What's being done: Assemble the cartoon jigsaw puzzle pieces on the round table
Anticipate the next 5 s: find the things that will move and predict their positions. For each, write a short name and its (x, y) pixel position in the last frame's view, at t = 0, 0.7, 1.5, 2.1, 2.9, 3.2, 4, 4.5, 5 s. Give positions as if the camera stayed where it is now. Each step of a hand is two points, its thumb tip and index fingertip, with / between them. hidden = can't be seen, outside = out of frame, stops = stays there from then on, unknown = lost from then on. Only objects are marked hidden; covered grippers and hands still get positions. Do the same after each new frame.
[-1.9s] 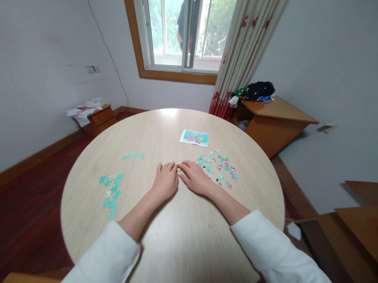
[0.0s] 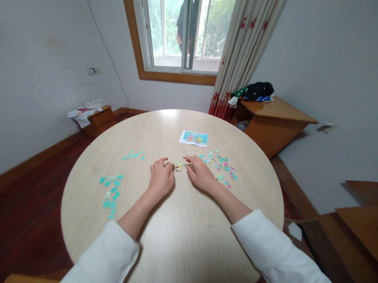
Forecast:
right hand: (187, 167)/(181, 159) (209, 155)/(204, 155) (219, 158)/(217, 156) stops

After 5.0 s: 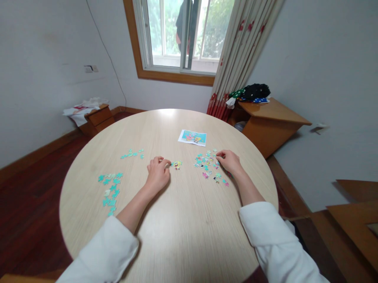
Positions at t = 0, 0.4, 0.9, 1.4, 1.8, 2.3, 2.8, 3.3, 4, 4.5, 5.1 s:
turquoise jigsaw piece: hidden hidden hidden (216, 155) (215, 152) (199, 152) (180, 163) (181, 164) (181, 164) (181, 164) (172, 161)
left hand: (164, 169)/(170, 165) (164, 169)/(171, 165) (165, 169)/(171, 165) (165, 169)/(170, 164) (165, 169)/(170, 164) (171, 163)/(174, 163) (179, 168)/(179, 163) (180, 168)/(180, 163) (179, 168)/(180, 164) (179, 168)/(180, 164) (170, 162)/(170, 159)
right hand: (217, 157)/(216, 156) (217, 157)/(217, 157) (217, 157)/(217, 156) (217, 157)/(216, 155) (218, 155)/(216, 154) (198, 154)/(198, 149) (181, 166)/(180, 162) (181, 166)/(179, 163) (182, 167)/(179, 162) (181, 167)/(178, 163) (186, 165)/(182, 160)

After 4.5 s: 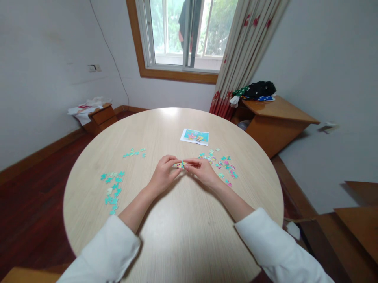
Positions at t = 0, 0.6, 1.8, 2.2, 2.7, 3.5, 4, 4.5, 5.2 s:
turquoise jigsaw piece: (182, 164) (174, 161) (175, 168) stops
left hand: (181, 168)/(182, 164) (171, 162)/(172, 158) (175, 171)/(175, 168) stops

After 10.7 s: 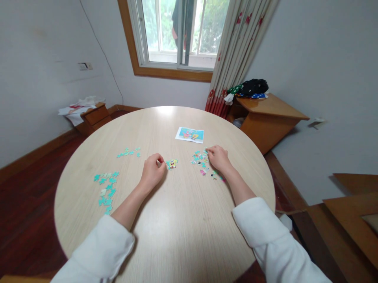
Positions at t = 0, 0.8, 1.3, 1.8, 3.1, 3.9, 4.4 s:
teal patterned jigsaw piece: hidden (205, 153) (205, 152) (206, 152) (195, 151) stops
left hand: (163, 163)/(163, 165) (162, 163)/(162, 165) (162, 163)/(162, 165) (162, 163)/(162, 164) (160, 161)/(159, 163) (157, 158)/(156, 161) (158, 160)/(154, 163)
right hand: (209, 152)/(205, 151) (206, 152)/(207, 151) (206, 153)/(207, 151) (206, 153)/(206, 151) (194, 153)/(193, 150) stops

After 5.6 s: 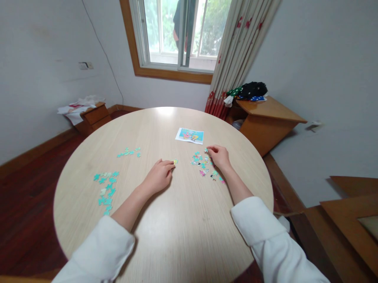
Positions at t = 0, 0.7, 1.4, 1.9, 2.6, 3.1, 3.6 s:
right hand: (209, 150)/(206, 149) (206, 154)/(203, 153) (206, 159)/(207, 159) (205, 160)/(207, 158) (205, 160)/(206, 157) (203, 158)/(200, 155) (202, 155)/(198, 153)

